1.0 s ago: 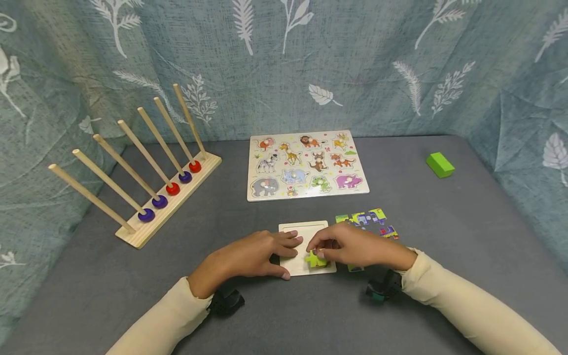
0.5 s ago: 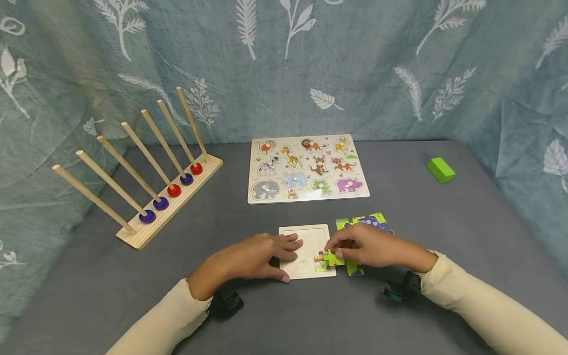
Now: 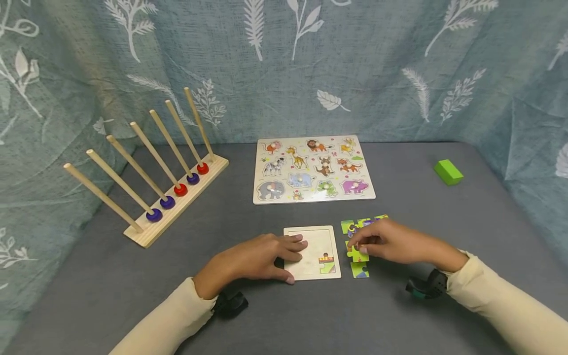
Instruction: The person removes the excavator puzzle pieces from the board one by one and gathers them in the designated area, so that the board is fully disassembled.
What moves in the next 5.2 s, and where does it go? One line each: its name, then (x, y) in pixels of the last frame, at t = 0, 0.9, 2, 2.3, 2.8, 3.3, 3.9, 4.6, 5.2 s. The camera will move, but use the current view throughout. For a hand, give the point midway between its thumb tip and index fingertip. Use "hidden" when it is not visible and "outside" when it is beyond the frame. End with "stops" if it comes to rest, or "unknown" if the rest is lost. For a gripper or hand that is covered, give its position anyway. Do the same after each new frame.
lime green jigsaw piece: (357, 254) (378, 265) (379, 269) stops
right hand: (340, 246) (360, 257) (361, 259) (361, 257) (342, 254) (326, 251) (319, 252) stops

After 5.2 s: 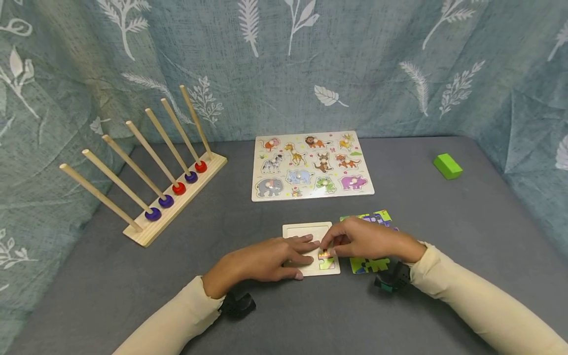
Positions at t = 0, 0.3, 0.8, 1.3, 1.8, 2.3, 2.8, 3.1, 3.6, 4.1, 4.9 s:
green and orange corner jigsaw piece: (327, 261) (327, 260) (328, 259) (327, 262) (331, 262) (341, 258) (357, 250) (363, 252) (378, 247) (393, 251) (400, 259)
right hand: (314, 250) (313, 250) (312, 250) (312, 255) (315, 253) (324, 249) (340, 242) (347, 243) (359, 238) (373, 240) (379, 247)

